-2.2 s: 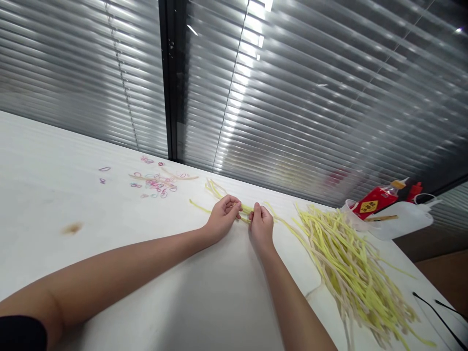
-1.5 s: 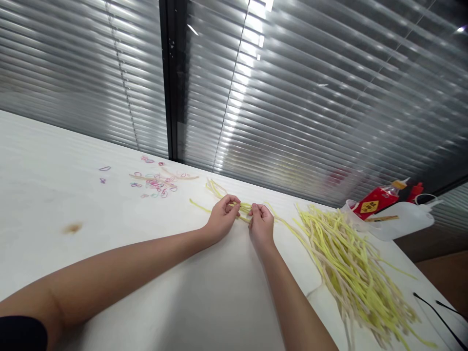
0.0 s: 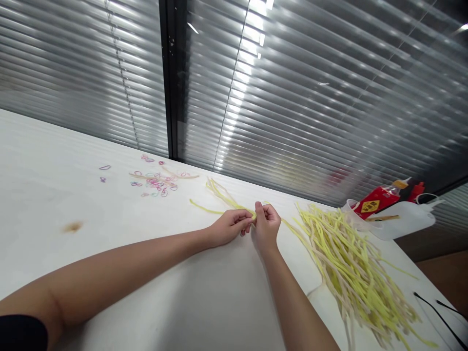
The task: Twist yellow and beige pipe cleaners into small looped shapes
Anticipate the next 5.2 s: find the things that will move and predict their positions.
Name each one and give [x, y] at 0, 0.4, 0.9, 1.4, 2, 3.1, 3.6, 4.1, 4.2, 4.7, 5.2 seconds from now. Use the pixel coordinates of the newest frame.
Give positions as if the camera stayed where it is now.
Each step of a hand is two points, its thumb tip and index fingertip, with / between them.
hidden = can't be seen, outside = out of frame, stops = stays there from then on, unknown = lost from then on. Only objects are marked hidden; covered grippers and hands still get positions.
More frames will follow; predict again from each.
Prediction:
yellow pipe cleaner: [253, 217] [252, 218] [252, 217] [253, 217] [252, 217] [252, 218] [251, 212] [275, 206] [274, 206] [255, 216] [238, 227]
yellow pipe cleaner: [216, 213] [216, 213] [216, 213] [216, 213] [216, 213] [216, 213] [216, 213] [216, 213] [216, 213] [216, 213] [234, 214]
left hand: [254, 220]/[255, 229] [254, 220]/[251, 229] [254, 219]/[252, 227] [254, 220]/[254, 225] [255, 218]/[254, 225] [253, 215]/[255, 218] [242, 217]/[247, 202] [237, 219]/[247, 220] [237, 221]/[248, 223] [246, 251]/[246, 259] [242, 249]/[247, 259]
right hand: [259, 203]/[261, 217] [254, 205]/[260, 224] [254, 204]/[257, 222] [260, 204]/[261, 223] [256, 204]/[260, 223] [255, 205]/[256, 214] [262, 203]/[258, 207] [273, 202]/[270, 204] [272, 203]/[269, 202] [254, 209]/[247, 198] [242, 216]/[239, 216]

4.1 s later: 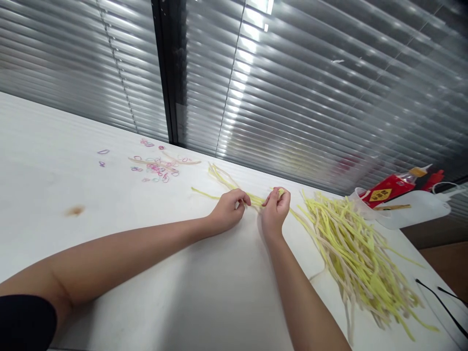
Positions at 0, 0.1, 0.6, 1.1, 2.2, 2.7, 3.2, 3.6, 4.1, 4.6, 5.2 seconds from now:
yellow pipe cleaner: [280, 193] [279, 193] [260, 202] [240, 213] stops
yellow pipe cleaner: [216, 198] [216, 198] [216, 198] [237, 201] [250, 190] [251, 191] [255, 197] [255, 200] [261, 202] [258, 201] [256, 199]
left hand: [240, 205]/[250, 206] [240, 208]/[251, 210] [249, 237]/[248, 244] [245, 234]/[250, 244] [250, 188]/[248, 191] [248, 186]/[244, 190] [251, 192]/[248, 196] [246, 183]/[247, 190] [244, 184]/[245, 189] [252, 194]/[252, 196] [253, 193]/[252, 199]
right hand: [277, 189]/[274, 191] [277, 190]/[273, 189] [257, 196]/[251, 184] [245, 202]/[242, 202] [256, 195]/[252, 190] [272, 192]/[302, 182] [265, 190]/[263, 184] [272, 190]/[262, 203] [293, 197]/[271, 205] [283, 190]/[271, 203] [263, 191]/[266, 203]

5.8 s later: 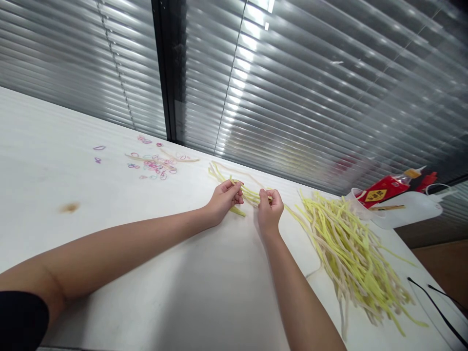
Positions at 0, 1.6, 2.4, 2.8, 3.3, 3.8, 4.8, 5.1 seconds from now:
yellow pipe cleaner: [252, 193] [252, 193] [268, 191] [281, 195] [282, 196] [281, 197] [278, 192] [277, 195]
left hand: [244, 183]/[242, 186] [244, 183]/[239, 189] [250, 190]/[250, 194] [249, 190]/[249, 191] [249, 190]/[247, 190] [249, 192]/[247, 191] [250, 195]/[249, 192] [251, 195]/[249, 194]
right hand: [264, 189]/[265, 199] [268, 188]/[267, 197] [259, 186]/[257, 187] [255, 189]/[255, 190] [257, 189]/[260, 187] [254, 189]/[258, 186] [253, 189]/[256, 189] [253, 190]/[256, 190]

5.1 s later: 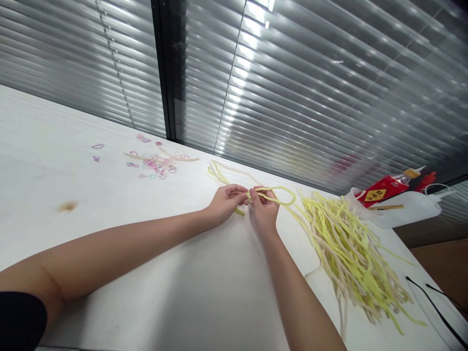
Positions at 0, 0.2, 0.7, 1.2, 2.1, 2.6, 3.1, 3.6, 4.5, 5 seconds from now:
yellow pipe cleaner: [277, 195] [277, 193] [276, 184] [277, 187] [269, 181] [265, 180] [263, 180] [266, 186] [262, 184] [265, 188]
left hand: [250, 195]/[249, 193] [251, 196]/[250, 196] [251, 198]/[251, 198] [253, 197]/[253, 197] [253, 203]/[250, 206] [256, 203]/[251, 212] [257, 203]/[249, 214] [254, 208]/[248, 218] [258, 201]/[250, 215] [257, 205]/[250, 217]
right hand: [253, 189]/[255, 189] [253, 190]/[256, 190] [253, 190]/[255, 194] [254, 189]/[257, 197] [257, 189]/[251, 195] [256, 190]/[244, 192] [255, 189]/[244, 193] [261, 187]/[251, 193] [254, 187]/[247, 194] [263, 187]/[255, 192]

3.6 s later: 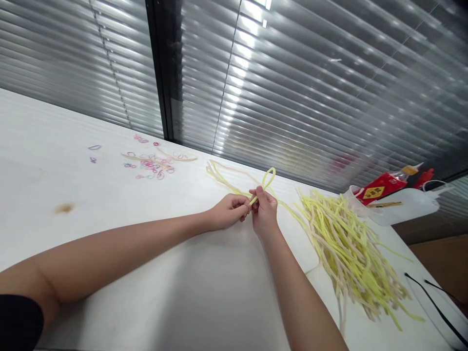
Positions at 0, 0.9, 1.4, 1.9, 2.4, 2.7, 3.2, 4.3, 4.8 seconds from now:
yellow pipe cleaner: [264, 185] [260, 183] [263, 187] [264, 187] [260, 188] [260, 190] [258, 195] stops

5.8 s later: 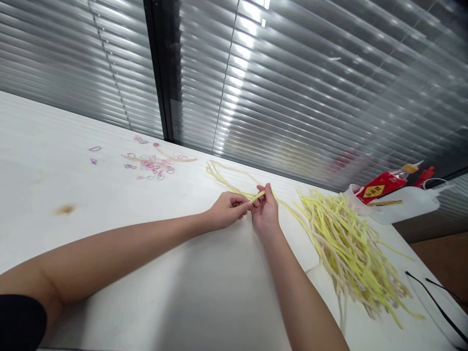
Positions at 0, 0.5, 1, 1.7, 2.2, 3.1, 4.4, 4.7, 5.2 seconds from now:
yellow pipe cleaner: [258, 196] [259, 196] [258, 196] [257, 194] [261, 185] hidden [274, 180] [263, 179] [248, 188]
left hand: [253, 205]/[248, 215] [254, 205]/[251, 214] [253, 205]/[249, 215] [254, 204]/[249, 215] [252, 197]/[250, 207] [248, 193]/[249, 194] [248, 194]/[246, 195] [247, 191]/[245, 193] [243, 187]/[241, 189]
right hand: [268, 183]/[258, 187] [272, 183]/[263, 188] [269, 183]/[261, 187] [263, 184]/[257, 187] [254, 187]/[250, 192] unknown

